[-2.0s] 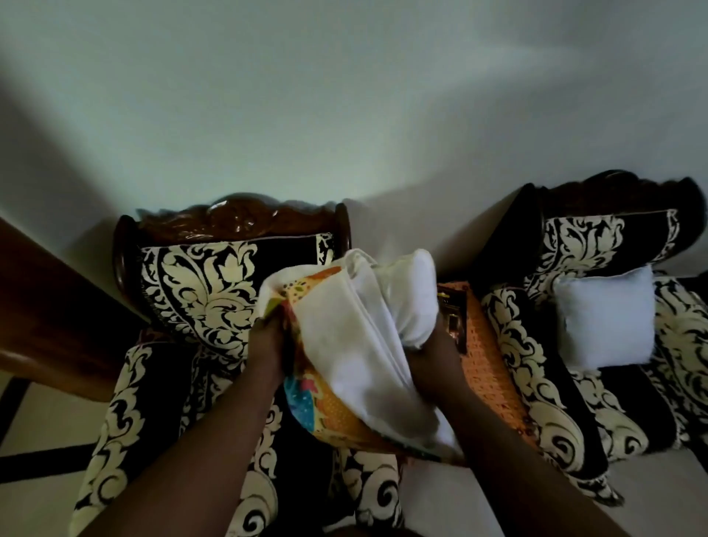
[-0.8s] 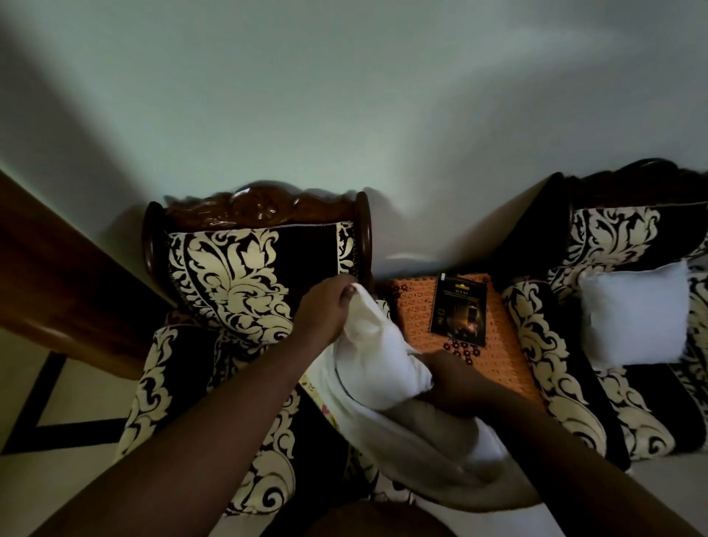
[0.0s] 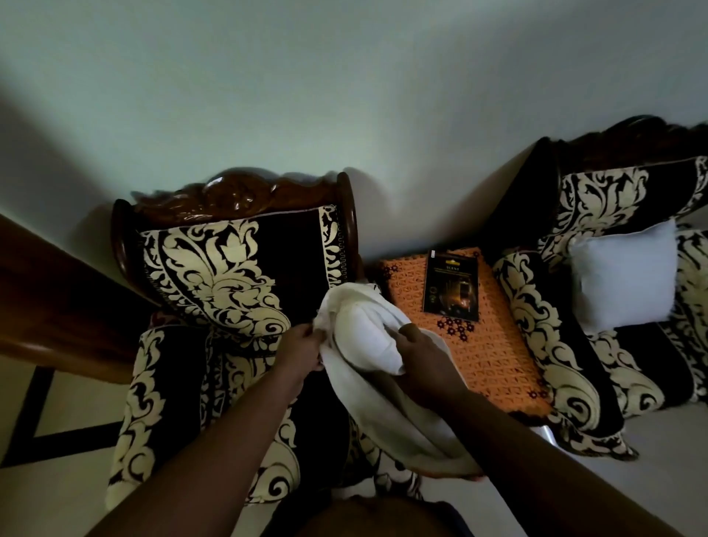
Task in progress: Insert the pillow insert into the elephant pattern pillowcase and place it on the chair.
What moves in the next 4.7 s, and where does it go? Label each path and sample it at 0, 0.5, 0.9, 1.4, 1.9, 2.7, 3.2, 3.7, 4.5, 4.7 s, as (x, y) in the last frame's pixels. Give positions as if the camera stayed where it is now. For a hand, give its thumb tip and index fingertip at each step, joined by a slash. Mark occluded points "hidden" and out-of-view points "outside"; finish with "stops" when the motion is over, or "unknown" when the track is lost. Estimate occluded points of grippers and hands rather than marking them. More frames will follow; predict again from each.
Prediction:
orange elephant pattern pillowcase: (382, 404) (359, 388) (373, 376) (407, 361) (411, 329) (252, 409) (260, 411) (269, 378) (275, 410) (277, 418)
left hand: (324, 329)/(330, 332) (298, 317)/(290, 322) (301, 291)/(308, 293) (341, 326)/(333, 301) (332, 245)/(323, 260) (155, 364)/(128, 402) (202, 367)/(188, 377) (230, 337)/(210, 333) unknown
right hand: (384, 372)/(384, 323) (383, 383)/(376, 344) (422, 436)/(428, 422) (468, 343)/(491, 345) (504, 329)/(495, 314) (331, 323)/(345, 338) (316, 344)/(326, 348) (309, 334)/(326, 324) unknown

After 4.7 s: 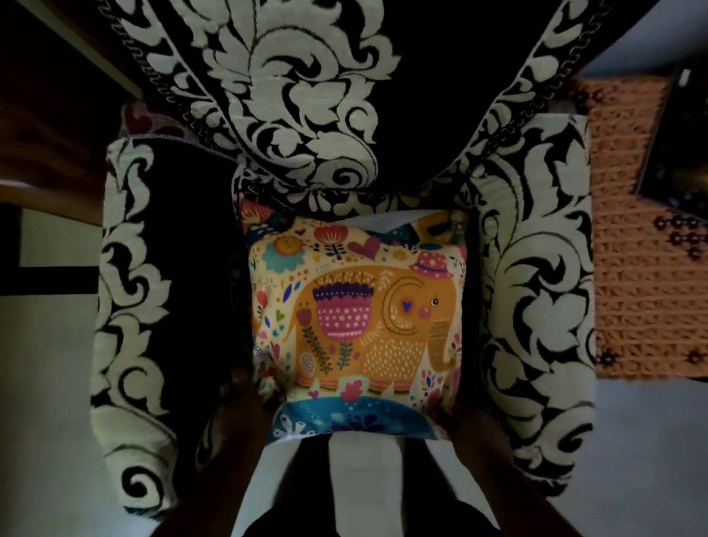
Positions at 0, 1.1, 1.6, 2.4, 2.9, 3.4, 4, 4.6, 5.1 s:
orange elephant pattern pillowcase: (354, 327) (366, 318) (364, 311) (361, 302) (356, 300) (349, 192) (347, 140) stops
left hand: (285, 389)/(257, 375) (390, 296)/(373, 259) unknown
right hand: (429, 407)/(445, 406) (412, 224)/(420, 208) unknown

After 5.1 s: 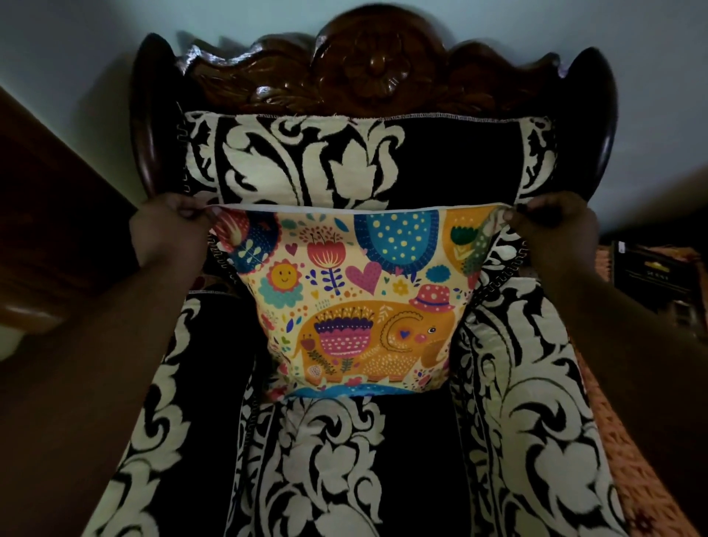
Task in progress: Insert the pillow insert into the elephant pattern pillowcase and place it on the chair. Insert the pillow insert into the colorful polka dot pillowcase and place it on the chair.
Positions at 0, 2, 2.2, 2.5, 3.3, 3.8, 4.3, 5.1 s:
left hand: (218, 202)/(202, 202) (310, 406)/(287, 405) (309, 433)/(290, 429) outside unknown
right hand: (504, 212)/(526, 207) (414, 395)/(439, 386) (441, 414)/(456, 403) (576, 530)/(530, 454) unknown

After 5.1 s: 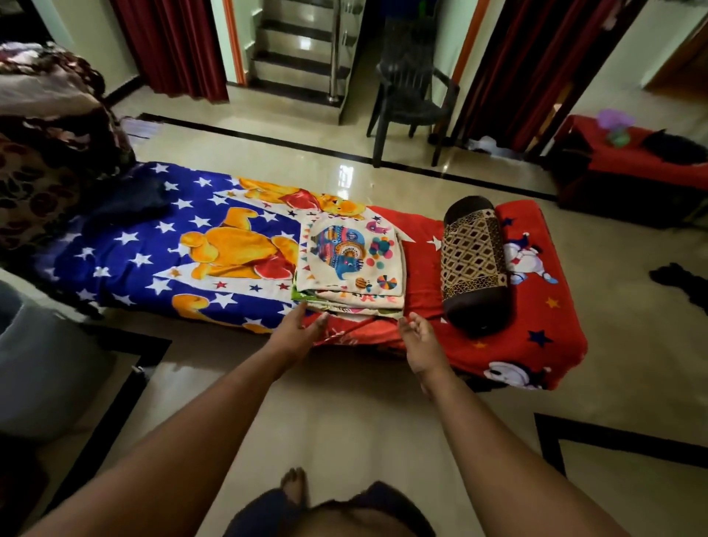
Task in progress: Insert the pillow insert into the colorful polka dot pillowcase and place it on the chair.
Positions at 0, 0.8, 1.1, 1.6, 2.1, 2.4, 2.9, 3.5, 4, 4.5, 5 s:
colorful polka dot pillowcase: (351, 255) (351, 255) (350, 254) (355, 223) (343, 170) (368, 184) (471, 302) outside outside hidden hidden
left hand: (328, 314)/(309, 299) (388, 260)/(376, 252) (392, 268)/(379, 269) (382, 245)/(373, 234) (364, 156)/(371, 159) (406, 128)/(409, 135) (505, 231)/(497, 244) outside unknown
right hand: (400, 317)/(408, 313) (397, 266)/(404, 273) (390, 279)/(400, 287) (377, 237)/(381, 236) (373, 174)/(389, 171) (384, 188)/(400, 200) (529, 367)/(543, 382) outside unknown

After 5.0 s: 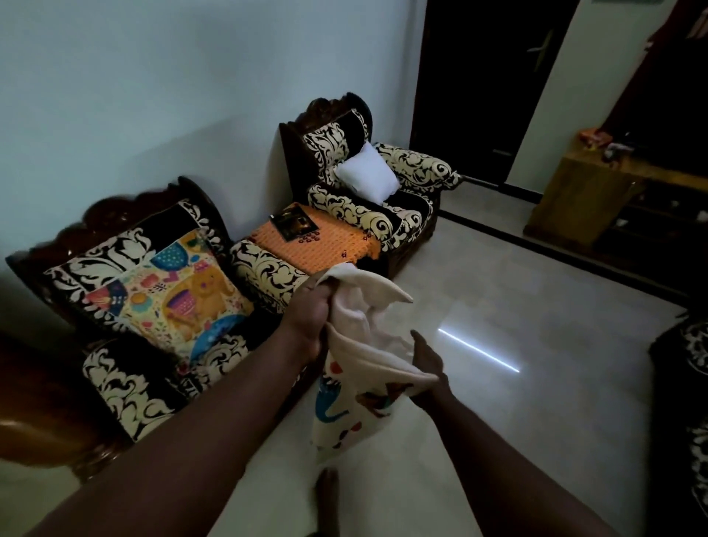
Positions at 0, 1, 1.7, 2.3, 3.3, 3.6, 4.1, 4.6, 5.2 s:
colorful polka dot pillowcase: (363, 354) (421, 232) (429, 181) (429, 150) (409, 154) (399, 159) (384, 157) (387, 162) (397, 154)
white pillow insert: (367, 174) (367, 174) (367, 174) (367, 174) (367, 174) (367, 174) (367, 174) (371, 176) (389, 142)
left hand: (340, 277)/(352, 271) (410, 230)/(391, 206) (409, 129)/(408, 138) (386, 138)/(385, 143) (385, 151)/(386, 158) (374, 155)/(379, 161) (369, 158)/(373, 165) (371, 164)/(376, 171) (377, 153)/(381, 160)
right hand: (386, 367)/(414, 333) (450, 179)/(447, 191) (470, 171)/(465, 167) (468, 130)/(464, 132) (421, 136)/(422, 138) (409, 147)/(407, 149) (369, 157)/(359, 151) (376, 166)/(363, 161) (395, 134)/(382, 121)

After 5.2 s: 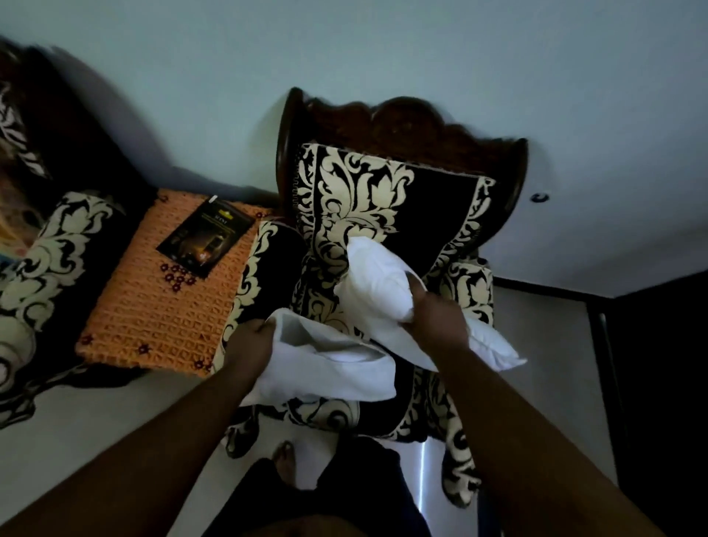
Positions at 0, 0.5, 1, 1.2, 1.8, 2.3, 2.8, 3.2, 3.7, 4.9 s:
colorful polka dot pillowcase: (319, 363) (279, 383) (324, 432) (318, 430) (302, 425) (340, 479) (376, 426) (440, 423) (430, 425) (424, 467)
white pillow insert: (404, 310) (434, 391) (491, 435) (496, 432) (513, 467) (475, 459) (459, 451) (431, 493) (423, 535) (455, 471)
left hand: (271, 319)/(275, 335) (256, 317)/(261, 328) (288, 344)/(287, 340) (264, 349)/(259, 348) (239, 337)/(234, 337) (370, 376)/(389, 375) (466, 444)/(460, 416) (482, 496)/(439, 387) outside/(437, 464) (552, 426)/(558, 411)
right hand: (402, 322)/(413, 271) (466, 448)/(477, 383) (574, 523)/(585, 462) (576, 515)/(586, 455) outside (496, 521)/(512, 455) (444, 465)/(434, 420) (444, 453)/(435, 411) (489, 498)/(469, 456) (484, 480)/(476, 427)

